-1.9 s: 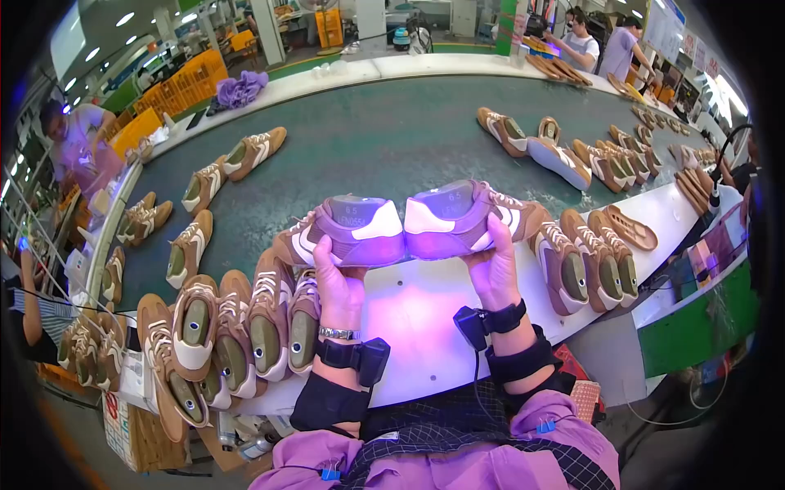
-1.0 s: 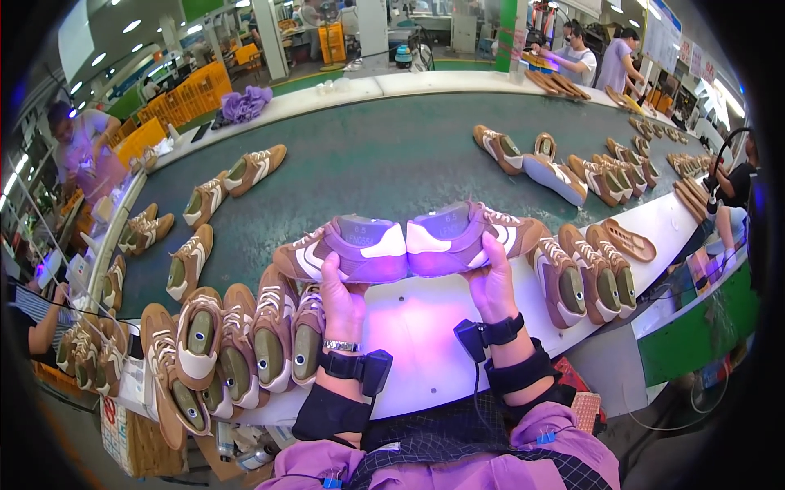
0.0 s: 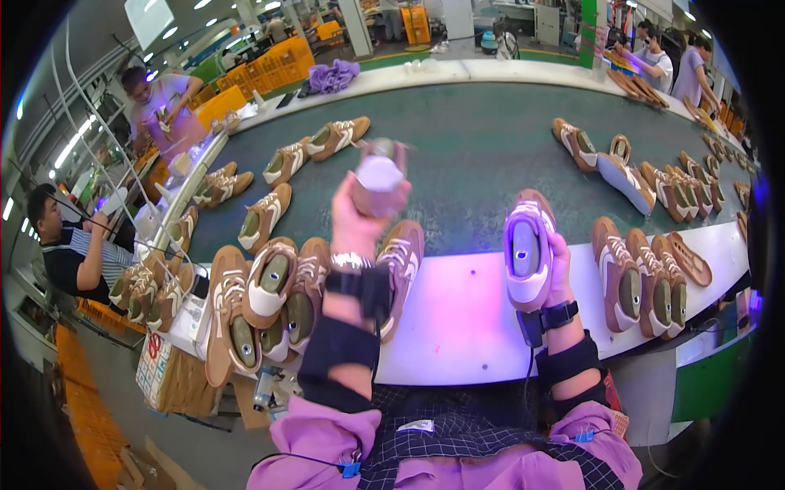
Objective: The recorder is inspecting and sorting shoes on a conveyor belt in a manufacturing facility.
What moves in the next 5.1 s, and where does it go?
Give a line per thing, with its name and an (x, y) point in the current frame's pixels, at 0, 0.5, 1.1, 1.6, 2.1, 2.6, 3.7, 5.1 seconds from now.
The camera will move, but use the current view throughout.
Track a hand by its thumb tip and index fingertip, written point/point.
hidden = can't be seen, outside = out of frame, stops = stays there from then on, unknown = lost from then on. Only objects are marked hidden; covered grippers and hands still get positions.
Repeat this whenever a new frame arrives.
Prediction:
brown sneaker with white stripes: (379, 179) (320, 192) stops
brown sneaker with white stripes: (529, 251) (509, 254) (398, 132) (378, 143) stops
brown sneaker with white stripes: (574, 143) (574, 143) (574, 143) (561, 129) (551, 160) (485, 242) (556, 232) (522, 250)
brown sneaker with white stripes: (400, 272) (400, 272) (400, 272) (400, 272) (400, 272) (400, 272) (400, 272) (468, 251)
left hand: (352, 175)/(380, 164) (437, 219)/(425, 201) (429, 238)/(435, 231) (456, 256)/(460, 250) (466, 259)/(467, 252) (468, 234)/(484, 225) (404, 302)/(385, 265) (438, 273)/(463, 249)
right hand: (548, 229)/(523, 219) (534, 233)/(509, 229) (422, 115)/(410, 124) (564, 128)/(578, 126) (549, 171)/(560, 169) (496, 265)/(502, 243) (548, 242)/(504, 228) (544, 266)/(507, 246)

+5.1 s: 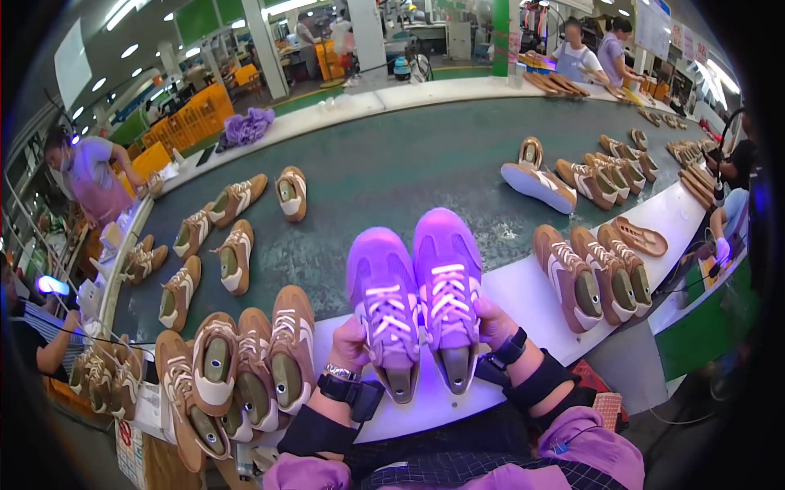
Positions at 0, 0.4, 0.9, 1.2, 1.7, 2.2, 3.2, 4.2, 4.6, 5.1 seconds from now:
brown sneaker with white stripes: (446, 298) (450, 259) (454, 250) (454, 253) (454, 254) (456, 257) (433, 294) (435, 294) (434, 295) (433, 302)
brown sneaker with white stripes: (384, 312) (351, 288) (327, 278) (329, 278) (330, 278) (322, 282) (376, 379) stops
brown sneaker with white stripes: (291, 347) (291, 347) (291, 347) (291, 347) (291, 347) (291, 347) (291, 347) (294, 334) (329, 344) (326, 347)
left hand: (363, 332)/(388, 298) (319, 282)/(338, 259) (305, 285)/(316, 270) (305, 284)/(316, 271) (307, 284)/(318, 270) (308, 287)/(317, 274) (331, 404)/(333, 385) (310, 369)/(278, 346) (335, 348)/(296, 329) (322, 346)/(328, 339)
right hand: (479, 303)/(434, 286) (472, 240)/(449, 237) (464, 245)/(451, 237) (464, 248)/(453, 242) (462, 251)/(450, 244) (459, 257)/(450, 250) (453, 266)/(418, 272) (453, 273)/(424, 268) (453, 276)/(421, 269) (451, 287)/(417, 289)

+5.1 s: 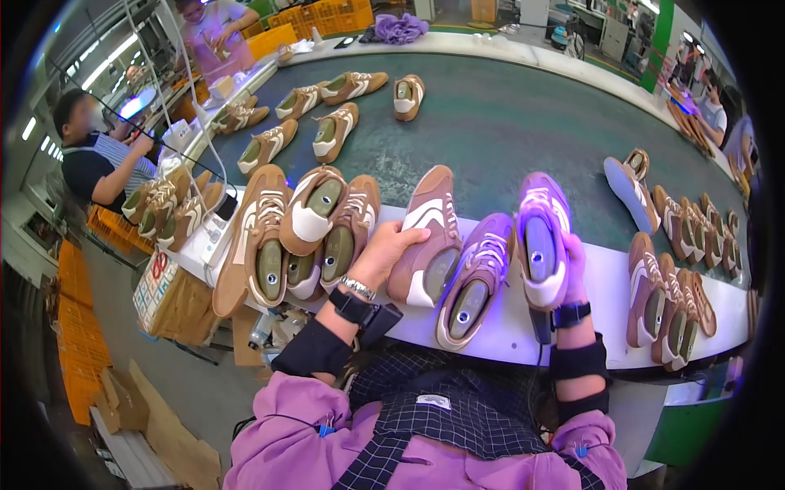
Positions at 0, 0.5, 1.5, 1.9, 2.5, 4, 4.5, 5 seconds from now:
brown sneaker with white stripes: (542, 239) (563, 235) (603, 228) (592, 229) (604, 219) stops
brown sneaker with white stripes: (426, 236) (436, 263) (545, 204) (543, 219) (498, 192) (496, 189) (495, 188) (502, 186)
left hand: (426, 232)/(430, 230) (427, 270)/(467, 241) (511, 209)/(537, 206) (508, 222)/(536, 210) (468, 185)/(483, 181) (466, 185)/(480, 181) (468, 184)/(480, 182) (487, 191)/(501, 190)
right hand: (565, 232)/(532, 221) (520, 294)/(501, 270) (610, 248)/(577, 223) (605, 241)/(575, 220) (612, 223)/(597, 210) (603, 226)/(590, 216) stops

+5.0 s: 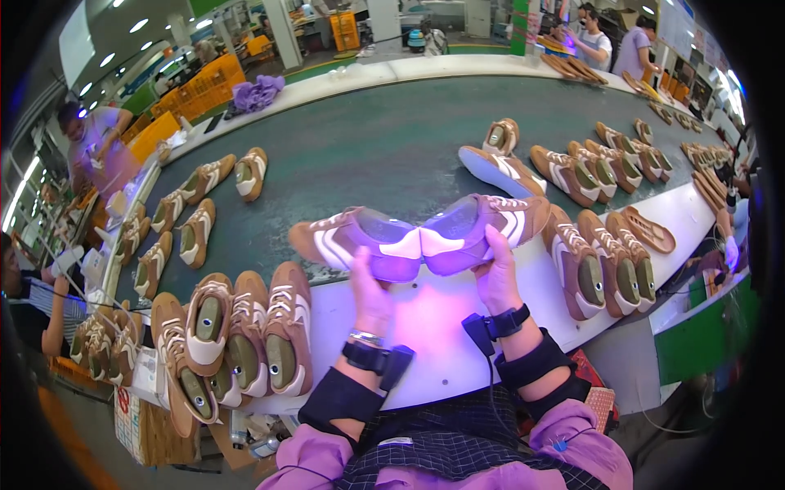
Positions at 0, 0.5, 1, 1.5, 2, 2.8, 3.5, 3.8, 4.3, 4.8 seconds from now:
brown sneaker with white stripes: (483, 232) (450, 261) (327, 163) (287, 168) stops
brown sneaker with white stripes: (358, 244) (289, 223) (276, 227) stops
brown sneaker with white stripes: (502, 173) (502, 173) (502, 173) (496, 177) (491, 176) (444, 193) (362, 244) (353, 244) (376, 236) (400, 244)
brown sneaker with white stripes: (500, 137) (500, 137) (500, 137) (500, 137) (500, 137) (500, 137) (481, 145) (477, 144) (485, 114) (441, 212)
left hand: (356, 246)/(374, 236) (291, 245)/(324, 234) (317, 241)/(329, 240) (340, 235)/(352, 235) (348, 240)/(358, 240) (357, 231)/(369, 234) (349, 238)/(360, 221) (337, 236)/(365, 221) (334, 236)/(386, 222) (368, 247)/(396, 235)
right hand: (491, 228)/(480, 222) (480, 247)/(438, 247) (345, 140)/(321, 148) (465, 163)/(484, 167) (506, 176)/(532, 181) (453, 190)/(452, 194) (465, 137)/(496, 140) (472, 139)/(481, 139) (531, 132)/(469, 109) (467, 258)/(463, 210)

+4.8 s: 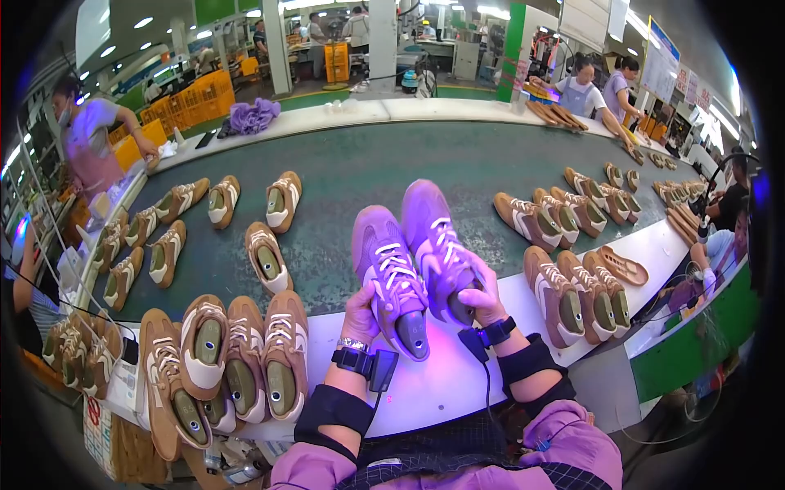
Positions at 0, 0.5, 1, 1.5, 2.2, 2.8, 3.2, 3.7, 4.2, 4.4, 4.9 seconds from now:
brown sneaker with white stripes: (389, 281) (410, 292) (374, 278) (368, 269) stops
brown sneaker with white stripes: (439, 251) (449, 270) (464, 265) (482, 253) (477, 257) stops
left hand: (367, 281)/(392, 271) (385, 283)/(407, 270) (335, 272)/(351, 250) (332, 272)/(340, 259) (333, 272)/(342, 259) (333, 273)/(341, 260) (334, 273)/(343, 261) stops
right hand: (463, 293)/(457, 250) (476, 285)/(438, 271) (488, 267)/(469, 255) (494, 254)/(483, 241) (486, 259)/(475, 249) stops

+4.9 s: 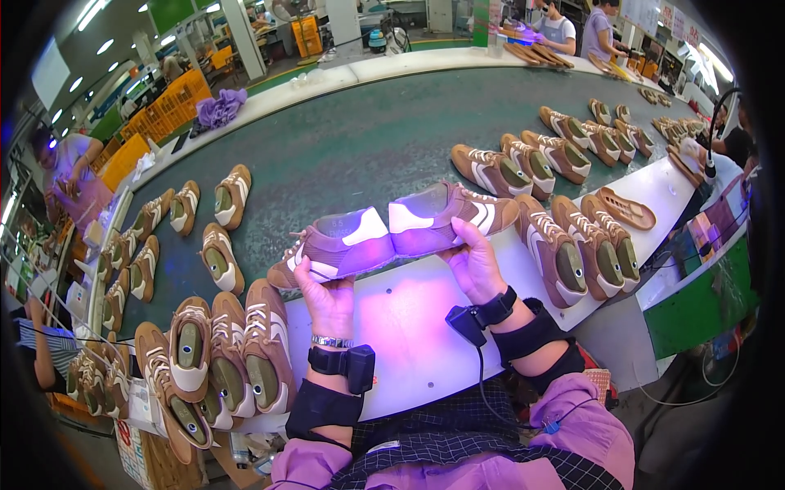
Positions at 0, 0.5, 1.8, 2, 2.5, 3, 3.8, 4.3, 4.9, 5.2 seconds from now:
brown sneaker with white stripes: (332, 249) (332, 249) (379, 279) (391, 286) (317, 327) (322, 338) (313, 330) stops
brown sneaker with white stripes: (451, 219) (453, 222) (446, 266) (470, 268) (465, 261) (451, 251) (518, 247) stops
brown sneaker with white stripes: (491, 171) (491, 171) (491, 171) (491, 171) (491, 171) (491, 171) (491, 171) (462, 175) (452, 184) (467, 282)
left hand: (302, 256)/(317, 242) (302, 256)/(315, 240) (354, 258)/(387, 244) (371, 261)/(404, 248) (289, 319)/(312, 303) (357, 342)/(340, 309) (333, 350)/(320, 320) (335, 355)/(317, 327) (381, 358)/(351, 312) (441, 275)/(458, 248)
right hand: (459, 220)/(448, 209) (458, 226)/(449, 216) (481, 257)/(450, 260) (523, 285)/(511, 278) (502, 297)/(512, 255) (506, 284)/(510, 246) (490, 173)/(504, 155) (477, 183)/(484, 168) (461, 178)/(449, 176) (485, 300)/(494, 263)

